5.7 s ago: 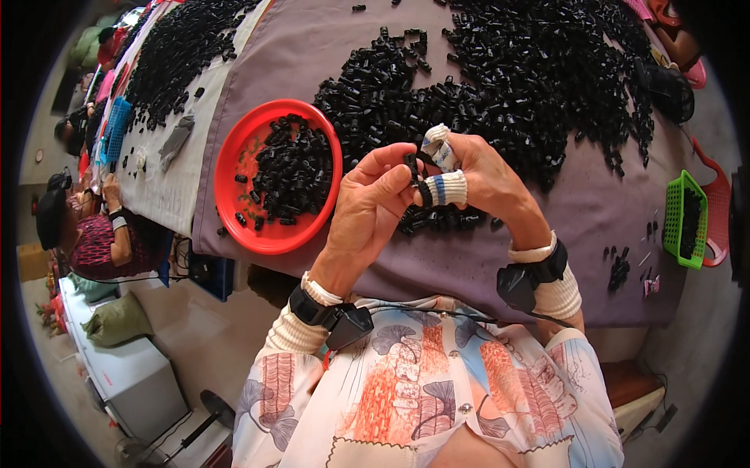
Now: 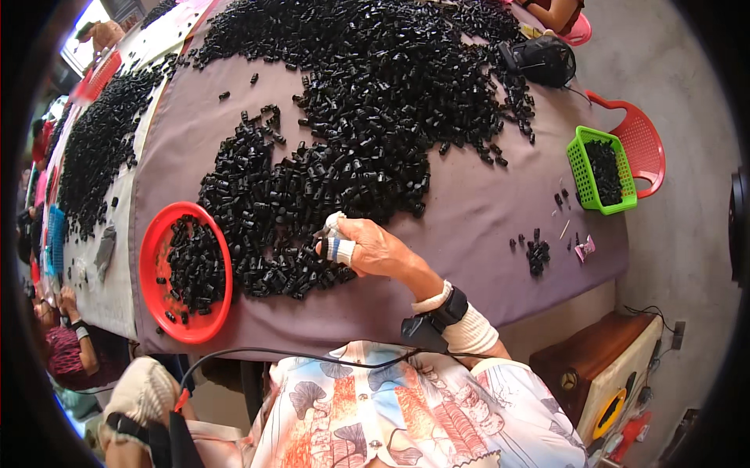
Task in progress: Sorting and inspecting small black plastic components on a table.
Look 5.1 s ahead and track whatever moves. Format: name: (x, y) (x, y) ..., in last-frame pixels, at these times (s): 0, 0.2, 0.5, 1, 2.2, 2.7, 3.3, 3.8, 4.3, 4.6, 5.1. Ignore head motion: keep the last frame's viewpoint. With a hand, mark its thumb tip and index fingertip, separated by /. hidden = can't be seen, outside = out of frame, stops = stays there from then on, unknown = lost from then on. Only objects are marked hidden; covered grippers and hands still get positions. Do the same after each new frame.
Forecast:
small metal trimming blade: (322, 233) (311, 234) (354, 193) (357, 192) (359, 196) (342, 197) (354, 193) (319, 194) (257, 226) (258, 232) (263, 235)
small black plastic component: hidden hidden hidden hidden hidden hidden hidden hidden (242, 242) (251, 245) (259, 246)
right hand: (321, 250)/(323, 246) (318, 243)/(314, 248) (362, 211)/(348, 213) (357, 206)/(354, 210) (355, 204)/(359, 209) (340, 207)/(344, 212) (350, 201)/(355, 207) (315, 201)/(323, 208) (253, 257)/(269, 242) (256, 273)/(270, 246) (257, 271)/(280, 252)

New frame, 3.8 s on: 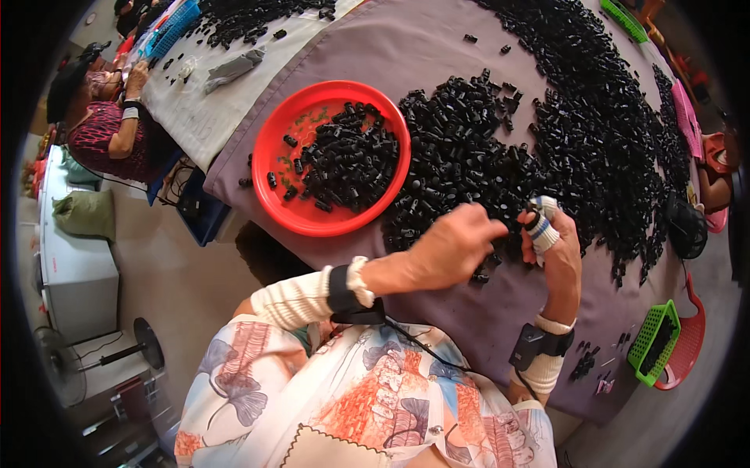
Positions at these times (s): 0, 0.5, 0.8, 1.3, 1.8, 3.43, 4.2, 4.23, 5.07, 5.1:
small metal trimming blade: (533, 206) (482, 191) (479, 197) (478, 202) (490, 199) (498, 208) (484, 205) (484, 206) (478, 208) (478, 209)
small black plastic component: hidden (460, 193) (468, 203) (469, 208) (474, 204) (474, 211) stops
left hand: (484, 247)/(496, 230) (444, 177)/(461, 174) (453, 184)/(470, 181) (459, 190)/(474, 185) (460, 191)/(477, 187) (459, 202)/(471, 188) (458, 197)/(475, 189) (458, 198)/(475, 190) (464, 195)/(477, 192) (464, 195)/(478, 192)
right hand: (529, 210)/(523, 216) (463, 215)/(474, 210) (455, 231)/(472, 213) (455, 229)/(473, 225) (465, 229)/(482, 215) (465, 232)/(484, 198) (459, 238)/(481, 222) (458, 238)/(481, 222) (460, 227)/(478, 224) (459, 227)/(477, 223)

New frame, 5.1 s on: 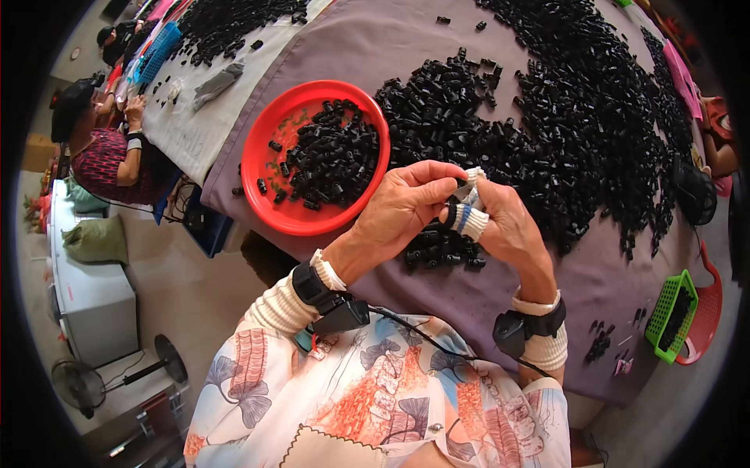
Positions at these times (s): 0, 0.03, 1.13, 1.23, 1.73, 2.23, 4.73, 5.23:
small metal trimming blade: (464, 191) (464, 191) (467, 191) (468, 190) (466, 190) (473, 190) (519, 193) (515, 200)
small black plastic component: (455, 197) (455, 197) (458, 195) (458, 191) (455, 193) (349, 141) hidden hidden
left hand: (446, 178)/(461, 174) (447, 178)/(461, 174) (447, 178)/(461, 174) (446, 177)/(460, 173) (441, 177)/(458, 173) (345, 148)/(348, 138) (292, 173)/(336, 40) (445, 215)/(450, 202)
right hand: (444, 211)/(466, 207) (443, 212)/(465, 206) (441, 217)/(466, 210) (442, 217)/(466, 210) (440, 220)/(463, 207) (450, 210)/(467, 210) (519, 206)/(510, 208) (507, 212)/(501, 214)

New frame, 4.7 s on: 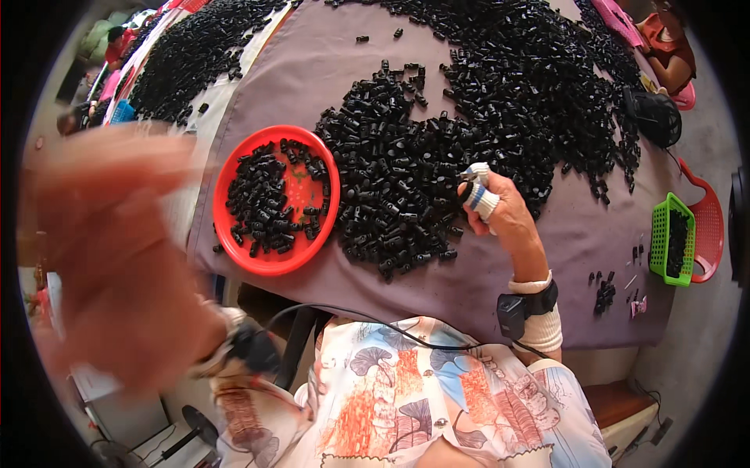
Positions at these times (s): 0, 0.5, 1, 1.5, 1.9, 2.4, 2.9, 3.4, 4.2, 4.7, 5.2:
small metal trimming blade: (468, 177) (466, 184) (441, 170) (419, 173) (415, 176) (415, 181) (413, 187) (409, 190) (419, 186) stops
left hand: (223, 200)/(242, 103) (407, 218)/(407, 205) (386, 187)/(393, 177) (371, 187)/(389, 174) (373, 185)/(390, 179) (376, 183)/(395, 174) (383, 185)/(405, 173) (389, 187)/(408, 178) (384, 187)/(399, 178) (386, 185)/(402, 180) (389, 187)/(405, 178)
right hand: (470, 189)/(464, 193) (461, 198)/(457, 202) (432, 190)/(432, 189) (411, 193)/(406, 176) (413, 201)/(405, 182) (403, 203)/(409, 195) (397, 220)/(412, 208) (396, 222)/(412, 209) (403, 217)/(420, 209) (403, 213)/(418, 203) (405, 210)/(418, 202)

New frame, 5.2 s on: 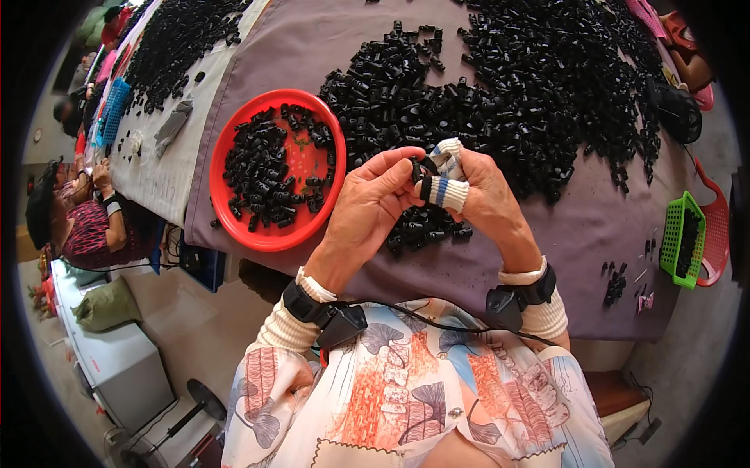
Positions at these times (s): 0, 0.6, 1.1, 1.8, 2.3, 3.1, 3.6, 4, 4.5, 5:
small metal trimming blade: (436, 159) (424, 168) (421, 173) (419, 169) (419, 173) (420, 176) (471, 140) (461, 152) (423, 160) (406, 153)
small black plastic component: (420, 170) (416, 179) (412, 181) (411, 181) (410, 184) (412, 183) hidden hidden hidden hidden
left hand: (400, 160)/(419, 150) (401, 162)/(416, 154) (400, 162)/(417, 155) (395, 162)/(416, 158) (397, 164)/(415, 160) (395, 163)/(413, 159) (286, 160)/(283, 146) (377, 171)/(383, 157) (374, 161)/(388, 148) (367, 161)/(387, 153)
right hand: (418, 186)/(432, 177) (409, 204)/(424, 187) (405, 204)/(418, 189) (404, 205)/(421, 188) (404, 208)/(418, 188) (403, 211)/(418, 190) (460, 156)/(456, 158) (456, 168)/(450, 173) (408, 193)/(419, 178) (392, 187)/(402, 172)

